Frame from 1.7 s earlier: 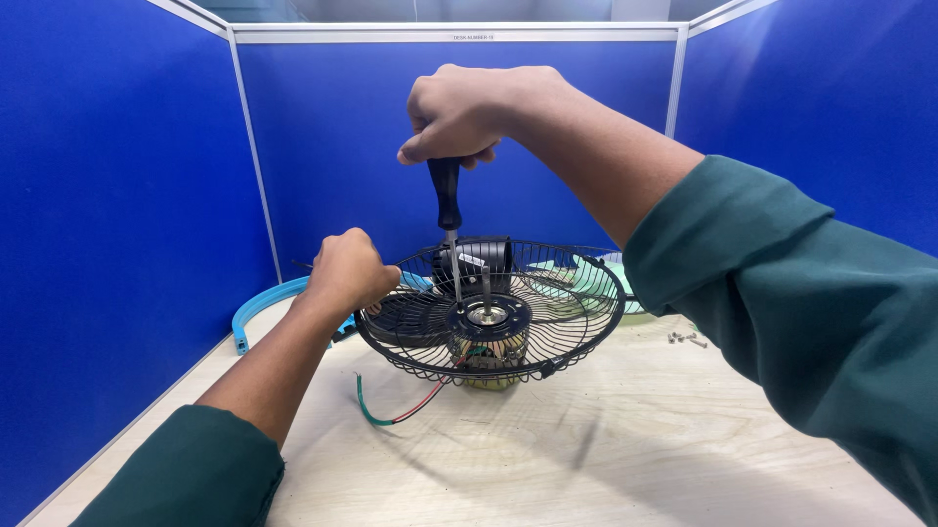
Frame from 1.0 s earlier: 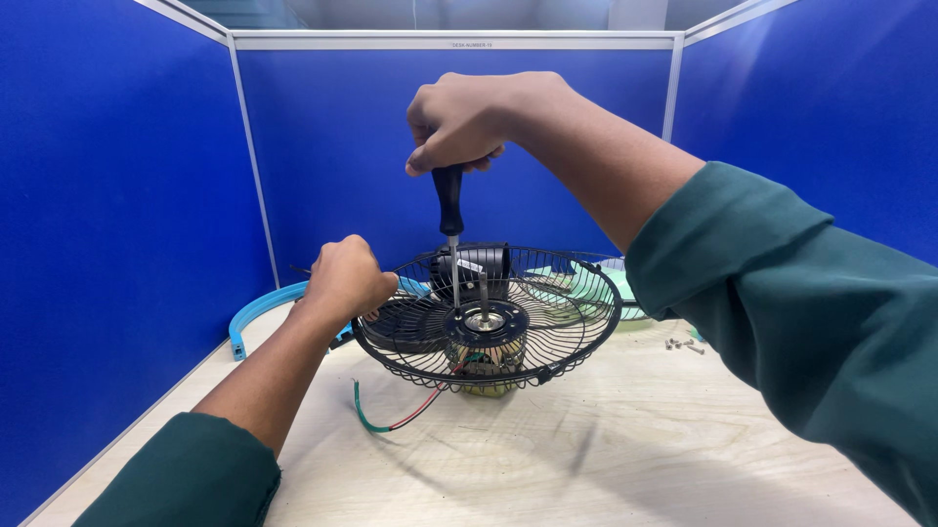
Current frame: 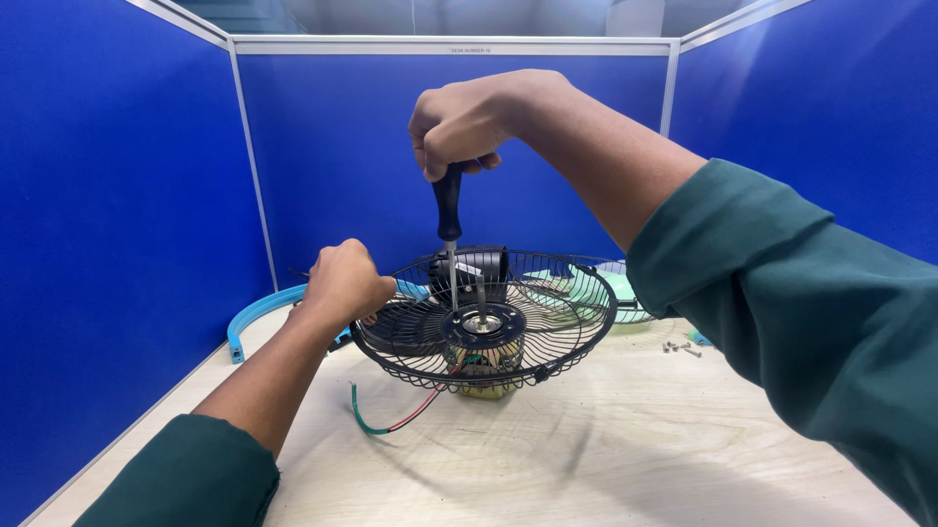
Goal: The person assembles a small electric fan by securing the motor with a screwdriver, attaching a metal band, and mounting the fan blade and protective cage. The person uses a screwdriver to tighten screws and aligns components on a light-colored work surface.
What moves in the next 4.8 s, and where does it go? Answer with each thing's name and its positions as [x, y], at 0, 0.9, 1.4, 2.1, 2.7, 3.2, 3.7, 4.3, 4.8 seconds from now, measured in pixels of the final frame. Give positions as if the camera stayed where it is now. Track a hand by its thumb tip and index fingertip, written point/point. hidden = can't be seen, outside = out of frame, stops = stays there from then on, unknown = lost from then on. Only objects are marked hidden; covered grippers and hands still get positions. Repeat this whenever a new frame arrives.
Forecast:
black-handled screwdriver: [448, 227] [447, 228] [453, 226] [593, 168] [662, 328] [665, 337] [667, 338] [675, 340] [691, 336]
left hand: [387, 286]/[366, 283] [381, 286]/[365, 279] [377, 286]/[365, 285] [388, 278]/[379, 300] [386, 300]/[408, 309] [489, 372]/[487, 327] [492, 376]/[488, 342] [483, 374]/[488, 337] [486, 377]/[486, 346]
right hand: [433, 176]/[444, 175] [406, 172]/[459, 178] [423, 167]/[466, 180] [616, 97]/[608, 133] [591, 286]/[592, 294] [603, 301]/[587, 279] [601, 305]/[590, 284] [606, 307]/[593, 290] [608, 277]/[615, 286]

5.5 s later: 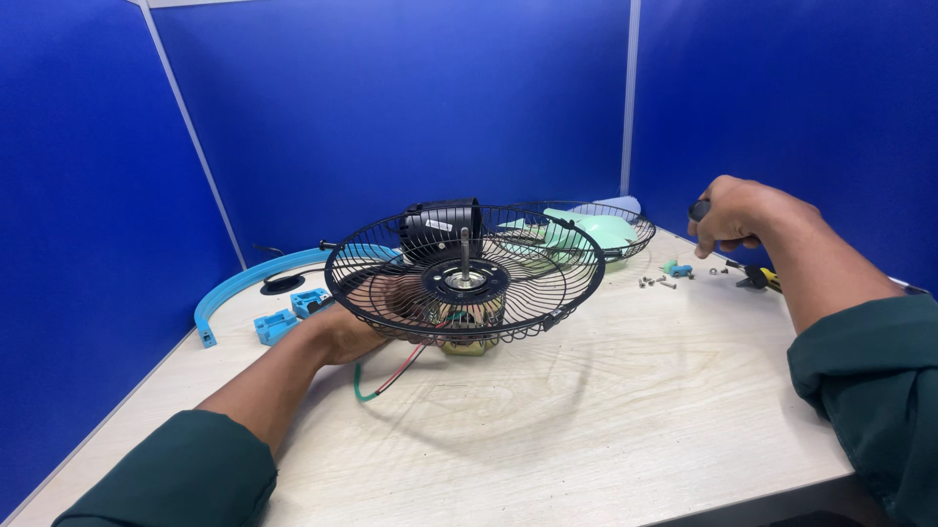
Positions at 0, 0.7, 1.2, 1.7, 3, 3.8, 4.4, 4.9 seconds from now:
black-handled screwdriver: [714, 222] [733, 229] [724, 248] [685, 207] [641, 209] [498, 241] [494, 230] [499, 219]
left hand: [433, 326]/[437, 307] [315, 222]/[336, 230] [384, 184]/[386, 185] [447, 255]/[445, 236] [458, 285]/[472, 247] [450, 294]/[467, 274] [463, 294]/[474, 277] [474, 269]/[467, 261]
right hand: [699, 257]/[697, 235] [760, 251]/[742, 243] [727, 260]/[730, 243] [680, 215]/[671, 222] [572, 196]/[570, 189] [498, 278]/[489, 271] [499, 271]/[480, 263] [481, 269]/[487, 248]

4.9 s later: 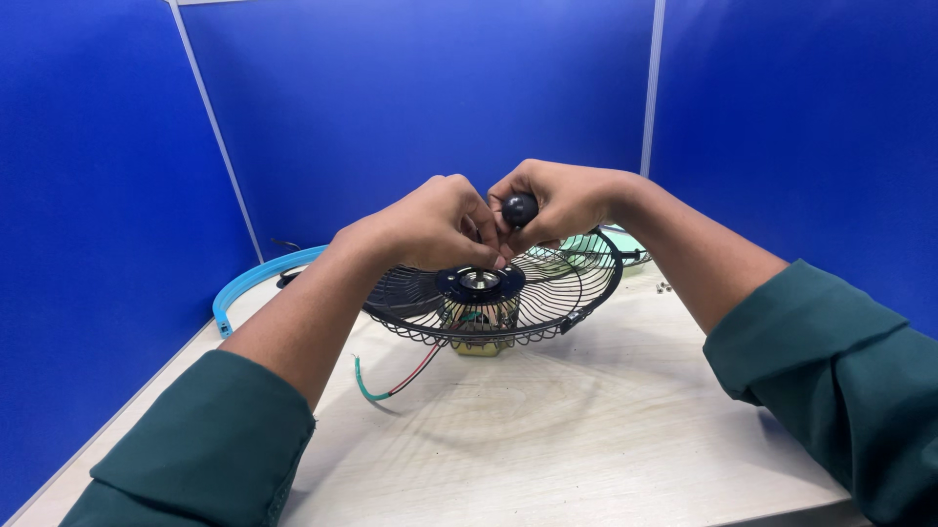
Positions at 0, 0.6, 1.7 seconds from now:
black-handled screwdriver: [522, 215] [598, 178] [607, 130]
left hand: [496, 265]/[488, 257] [498, 236]/[501, 230] [479, 266]/[498, 259]
right hand: [503, 265]/[509, 244] [564, 150]/[534, 137] [585, 42]/[592, 37]

